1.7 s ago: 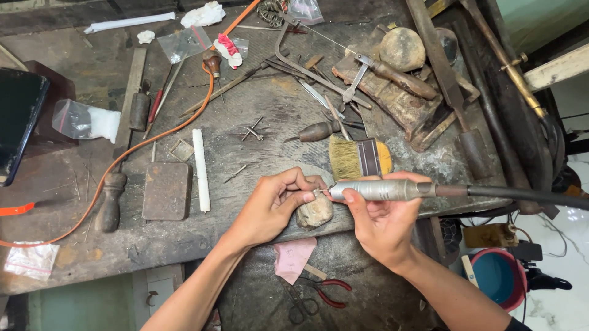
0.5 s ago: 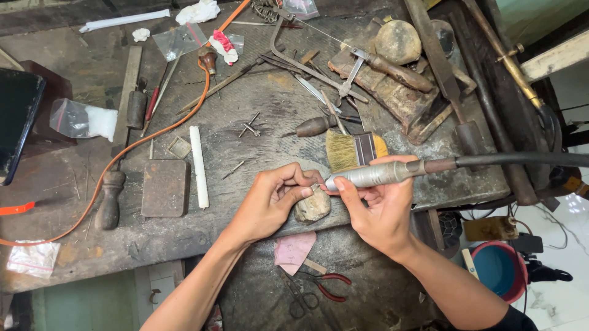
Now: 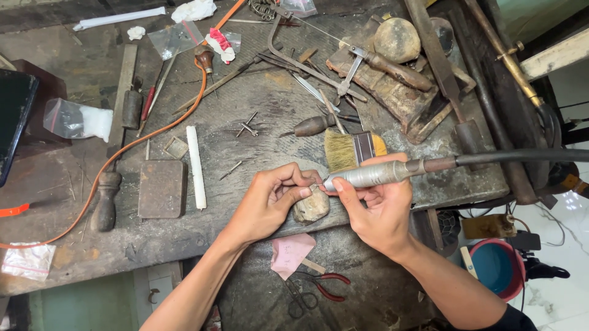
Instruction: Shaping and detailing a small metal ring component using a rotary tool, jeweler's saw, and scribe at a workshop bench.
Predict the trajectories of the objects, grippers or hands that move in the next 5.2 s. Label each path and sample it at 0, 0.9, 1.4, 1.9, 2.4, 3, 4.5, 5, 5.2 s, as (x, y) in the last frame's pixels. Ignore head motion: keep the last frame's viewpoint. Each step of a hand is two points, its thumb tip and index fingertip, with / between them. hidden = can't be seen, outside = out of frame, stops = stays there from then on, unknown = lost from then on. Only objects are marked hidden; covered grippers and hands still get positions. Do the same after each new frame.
silver rotary tool handpiece: (375, 174) (375, 174) (371, 183) (370, 190) (377, 197) (386, 200) (385, 231) (411, 223) (401, 231)
small silver ring: (314, 188) (314, 186) (316, 188) (316, 188) (316, 188) (312, 186) (268, 196) stops
pink scrap of sandpaper: (291, 254) (291, 254) (291, 254) (291, 254) (291, 254) (291, 254) (291, 254) (301, 250) (299, 244)
left hand: (310, 188)/(309, 189) (311, 189)/(308, 190) (313, 187)/(308, 189) (311, 187)/(307, 189) (310, 188)/(307, 190) (305, 188)/(305, 186) (324, 243)/(326, 244) (286, 265)/(280, 276) (297, 270)/(282, 274)
right hand: (341, 180)/(362, 166) (335, 182)/(338, 170) (334, 185)/(336, 173) (335, 189)/(341, 177) (340, 196)/(349, 182) (354, 198)/(364, 181) (363, 237)/(349, 244) (398, 228)/(387, 238) (387, 237)/(382, 241)

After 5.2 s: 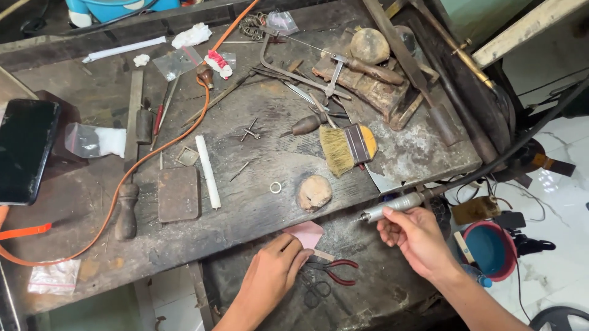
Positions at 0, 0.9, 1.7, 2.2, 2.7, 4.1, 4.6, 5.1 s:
silver rotary tool handpiece: (396, 205) (432, 68) (412, 52) stops
jeweler's saw with wooden handle: (334, 75) (334, 75) (334, 75) (337, 75) (357, 226) (301, 267) (295, 260) (291, 261)
wide yellow-handled brush: (349, 147) (349, 147) (349, 147) (349, 147) (349, 147) (311, 142) (358, 207) (275, 141)
left hand: (309, 251)/(296, 257) (307, 255)/(305, 246) (309, 261)/(304, 247) (308, 261)/(304, 244) (335, 308)/(310, 218) (323, 293)/(305, 243) (320, 289)/(294, 237) (317, 290)/(291, 239)
right hand: (385, 213)/(380, 217) (442, 61)/(423, 62) (363, 109)/(363, 99) (354, 76)/(351, 48) (373, 259)/(384, 258) (339, 161)/(307, 160) (393, 214)/(354, 208) (308, 143)/(281, 146)

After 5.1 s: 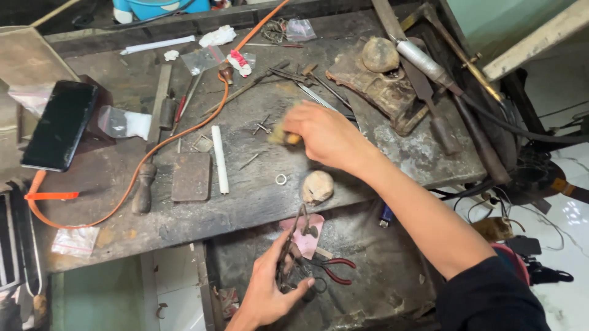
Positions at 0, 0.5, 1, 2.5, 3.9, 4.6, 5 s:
jeweler's saw with wooden handle: (291, 250) (294, 255) (290, 253) (302, 259) (318, 260) (299, 285) (308, 270)
wide yellow-handled brush: (285, 134) (359, 189) (352, 178) (373, 152) stops
left hand: (312, 278)/(292, 228) (314, 279)/(296, 228) (312, 278)/(290, 228) (334, 275)/(302, 225) (319, 295)/(324, 240) (311, 282)/(310, 287) (308, 260)/(317, 256)
right hand: (315, 137)/(289, 137) (389, 196)/(357, 186) (376, 187)/(345, 181) (397, 178)/(435, 143) (380, 255)/(358, 263) (369, 293)/(368, 320) (351, 268)/(350, 285)

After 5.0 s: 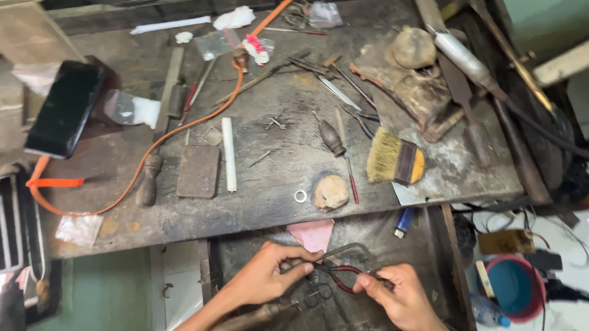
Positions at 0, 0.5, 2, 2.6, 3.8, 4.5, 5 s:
small silver ring: (300, 196) (300, 196) (325, 222) (322, 221) (320, 218) (320, 218) (327, 225)
jeweler's saw with wooden handle: (313, 276) (340, 261) (352, 266) stops
left hand: (314, 266)/(324, 263) (331, 246)/(340, 236) (321, 226)/(317, 211) (320, 223)/(321, 207) (319, 224)/(323, 207) (320, 226)/(323, 208) (326, 234)/(312, 201)
right hand: (359, 277)/(355, 294) (339, 323)/(348, 275) (364, 319)/(363, 277) (363, 318)/(363, 275) (366, 318)/(364, 275) stops

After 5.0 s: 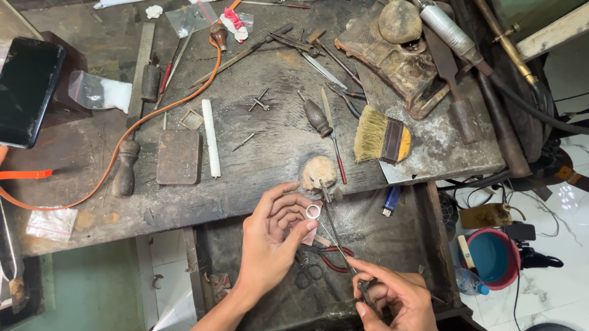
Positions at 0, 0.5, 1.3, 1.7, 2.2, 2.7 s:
small silver ring: (313, 211) (319, 220) (333, 280) (295, 278) (298, 280) (300, 278)
jeweler's saw with wooden handle: (342, 253) (342, 255) (324, 264) (290, 277) (293, 267) (294, 261)
left hand: (314, 221)/(298, 188) (321, 230)/(300, 192) (327, 301)/(295, 244) (300, 260)/(301, 259) (306, 267)/(306, 267) (308, 292)/(307, 291)
right hand: (357, 298)/(355, 255) (358, 302)/(352, 258) (342, 308)/(328, 265) (303, 267)/(297, 242) (293, 231)/(288, 243) (296, 229)/(293, 241)

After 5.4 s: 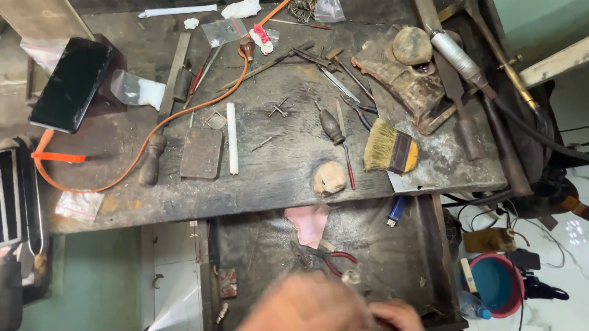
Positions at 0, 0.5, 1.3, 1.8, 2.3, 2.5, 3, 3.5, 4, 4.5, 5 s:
small silver ring: (351, 278) (376, 228) (341, 215) (334, 228) (344, 155) (342, 141) (336, 142) (336, 148) stops
jeweler's saw with wooden handle: (375, 317) (400, 228) (356, 214) (347, 221) (365, 145) (357, 135) (352, 143) (369, 177) (370, 180) (360, 170) (358, 169)
white wax candle: (232, 139) (248, 137) (333, 198) (295, 176) (233, 149) stops
left hand: outside/(349, 325) (254, 163)/(240, 169) (313, 221)/(315, 222) (270, 199)/(278, 211) (314, 160)/(323, 140) (329, 143)/(343, 133) (336, 149)/(332, 145) (336, 147)/(340, 147) (336, 151)/(336, 152) stops
right hand: (367, 330)/(358, 315) (378, 276)/(380, 265) (355, 249)/(363, 233) (351, 260)/(355, 245) (362, 207)/(371, 169) (355, 193)/(363, 157) (356, 198)/(365, 161) (375, 240)/(388, 202) (375, 250)/(388, 210) (369, 219)/(369, 200) (366, 218)/(365, 201)

